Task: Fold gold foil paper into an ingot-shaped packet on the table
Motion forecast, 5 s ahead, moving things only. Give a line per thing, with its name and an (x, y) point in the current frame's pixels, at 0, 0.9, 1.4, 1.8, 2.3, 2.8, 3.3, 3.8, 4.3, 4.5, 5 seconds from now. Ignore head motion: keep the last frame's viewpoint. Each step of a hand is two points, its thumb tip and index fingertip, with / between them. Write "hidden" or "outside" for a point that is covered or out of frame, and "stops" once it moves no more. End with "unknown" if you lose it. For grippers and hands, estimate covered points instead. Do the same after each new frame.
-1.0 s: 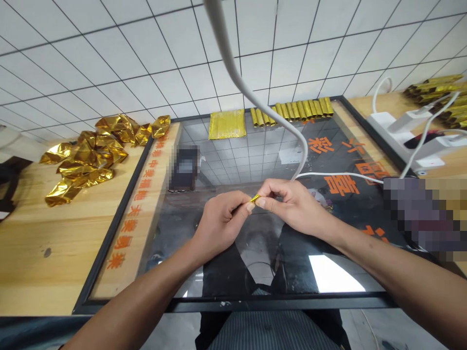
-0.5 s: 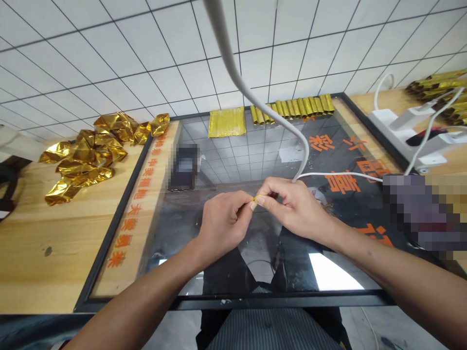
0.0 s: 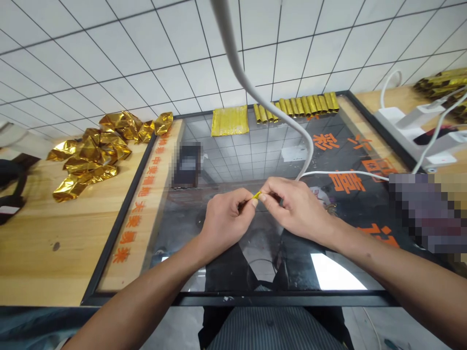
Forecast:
left hand: (253, 201)/(251, 214) (255, 200)/(253, 210) (255, 197)/(254, 205) (256, 192)/(247, 197) (258, 197)/(253, 198) (259, 202)/(254, 212) (252, 193)/(245, 209) (259, 204)/(256, 214) (256, 199)/(249, 207) (262, 203)/(255, 214) (255, 199)/(251, 208)
right hand: (264, 195)/(268, 202) (261, 199)/(262, 202) (257, 196)/(261, 200) (249, 205)/(256, 199) (255, 198)/(260, 205) (258, 204)/(266, 213) (258, 191)/(263, 202) (261, 201)/(270, 213) (260, 193)/(263, 198) (258, 201)/(264, 204) (260, 197)/(254, 187)

